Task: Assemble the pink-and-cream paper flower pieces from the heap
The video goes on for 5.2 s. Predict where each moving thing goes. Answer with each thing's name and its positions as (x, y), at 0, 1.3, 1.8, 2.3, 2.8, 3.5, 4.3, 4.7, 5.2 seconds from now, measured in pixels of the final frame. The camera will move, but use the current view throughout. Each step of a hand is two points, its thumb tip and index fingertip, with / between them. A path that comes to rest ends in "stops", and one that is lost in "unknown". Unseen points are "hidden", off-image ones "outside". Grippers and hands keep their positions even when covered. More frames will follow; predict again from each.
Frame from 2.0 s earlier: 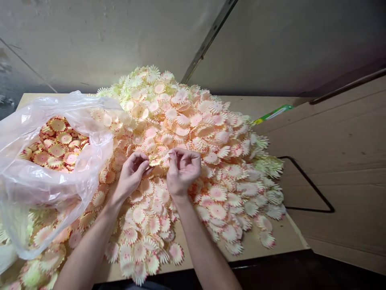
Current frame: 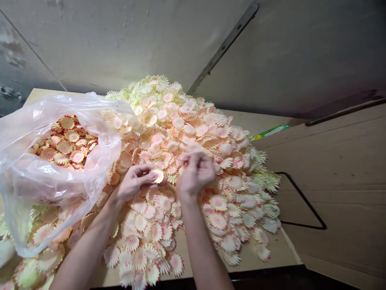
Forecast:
small stack of pink-and-cream paper flower pieces: (157, 176) (144, 163) (147, 161) (148, 162) (150, 162) (151, 160) (151, 161) (151, 160) (152, 163)
left hand: (158, 177)/(157, 176) (149, 162)/(147, 164) (145, 159)/(149, 157) (147, 162)/(152, 159) (149, 165)/(150, 159) (149, 165)/(149, 159) (150, 166)/(150, 160) (150, 166)/(150, 160) (151, 165)/(150, 166)
right hand: (197, 154)/(193, 159) (151, 171)/(152, 165) (153, 167)/(151, 161) (154, 166)/(153, 160) (155, 165)/(152, 162) (153, 167)/(151, 167) stops

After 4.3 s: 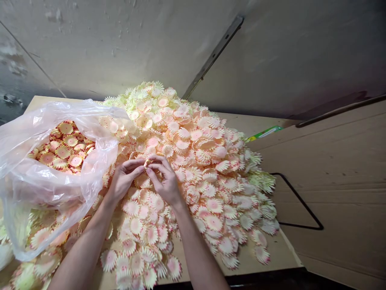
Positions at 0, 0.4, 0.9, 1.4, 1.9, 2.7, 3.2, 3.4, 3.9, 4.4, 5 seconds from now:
left hand: (145, 168)/(146, 162) (145, 168)/(146, 162) (147, 167)/(147, 168) (145, 167)/(142, 172) (145, 167)/(145, 170) (146, 167)/(147, 167) (144, 166)/(141, 166) (143, 166)/(140, 170) (147, 168)/(146, 169) (147, 167)/(146, 166) (148, 169)/(147, 169)
right hand: (149, 169)/(146, 170) (151, 169)/(147, 170) (151, 169)/(148, 170) (150, 169)/(146, 172) (149, 169)/(149, 166) (151, 168)/(151, 166) (146, 172)/(147, 166) (145, 174)/(147, 167) (145, 172)/(146, 160) (149, 169)/(150, 162) (147, 169)/(151, 164)

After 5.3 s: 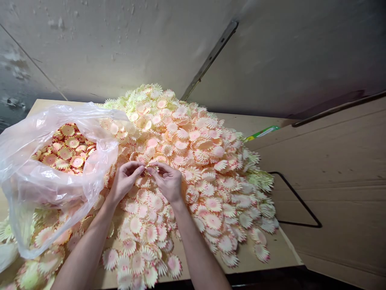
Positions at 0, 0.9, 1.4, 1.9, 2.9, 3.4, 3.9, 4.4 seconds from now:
small stack of pink-and-cream paper flower pieces: (148, 168) (148, 169) (148, 170) (146, 165) (138, 168) (141, 176) (133, 171) (130, 170)
left hand: (147, 168)/(146, 168) (148, 172)/(149, 166) (148, 170)/(146, 166) (141, 166)/(139, 164) (137, 164)/(135, 165) (142, 172)/(140, 172) (131, 163)/(129, 164) (125, 161)/(124, 162)
right hand: (148, 169)/(148, 166) (151, 168)/(152, 166) (152, 169)/(150, 169) (157, 164)/(158, 167) (146, 183)/(138, 176) (147, 211)/(134, 210) (145, 235)/(153, 190) (133, 205)/(135, 182)

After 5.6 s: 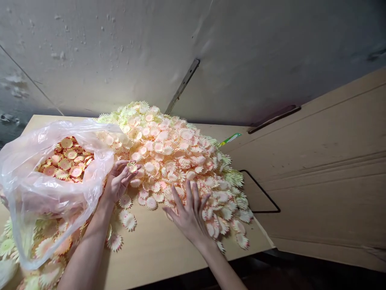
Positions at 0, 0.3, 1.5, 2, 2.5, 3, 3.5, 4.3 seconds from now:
small stack of pink-and-cream paper flower pieces: (133, 168) (132, 166) (143, 174) (140, 176) (136, 178) (139, 177) stops
left hand: (128, 168)/(125, 164) (129, 168)/(126, 164) (141, 178)/(138, 174) unknown
right hand: (166, 206)/(173, 187) (156, 176)/(160, 161) (141, 175)/(147, 170) unknown

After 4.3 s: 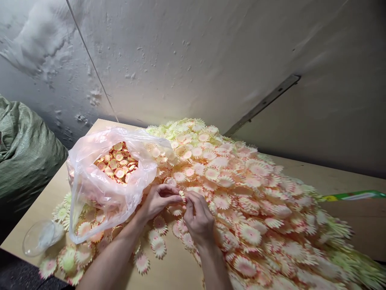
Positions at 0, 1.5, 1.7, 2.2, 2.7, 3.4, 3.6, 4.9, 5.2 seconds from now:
small stack of pink-and-cream paper flower pieces: (183, 196) (196, 206) (191, 204) (180, 191) (178, 189) (177, 190) (182, 192) stops
left hand: (183, 200)/(180, 196) (193, 202)/(184, 200) (190, 201)/(183, 199) (175, 188)/(171, 187) (176, 190)/(172, 186) (176, 184)/(173, 184) (178, 186)/(175, 184) (181, 192)/(180, 192) (182, 192)/(178, 193)
right hand: (188, 200)/(181, 195) (218, 207)/(213, 207) (207, 217)/(202, 215) (232, 196)/(228, 188) (203, 237)/(198, 231) (178, 196)/(180, 190) (181, 194)/(182, 188) (187, 193)/(184, 194) (189, 194)/(185, 193)

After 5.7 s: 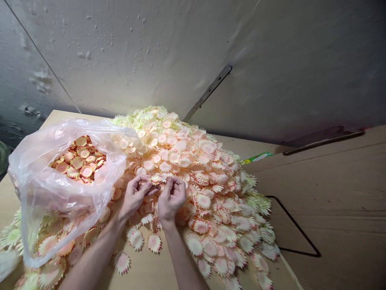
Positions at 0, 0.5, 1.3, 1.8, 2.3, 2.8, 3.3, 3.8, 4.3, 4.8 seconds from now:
small stack of pink-and-cream paper flower pieces: (154, 185) (153, 184) (146, 182) (147, 177) (144, 181) (142, 178) (150, 177) (147, 180) stops
left hand: (153, 183)/(149, 183) (150, 182)/(147, 184) (147, 184)/(143, 184) (145, 178)/(141, 178) (145, 178)/(141, 181) (143, 176)/(142, 176) (146, 180)/(149, 179) (147, 179)/(147, 182) stops
right hand: (171, 178)/(169, 180) (171, 182)/(171, 183) (157, 185)/(156, 187) (161, 181)/(158, 183) (153, 184)/(152, 186) (160, 181)/(158, 181) (152, 182)/(151, 177) (153, 182)/(147, 180) (152, 182)/(146, 179) (149, 185)/(146, 181)

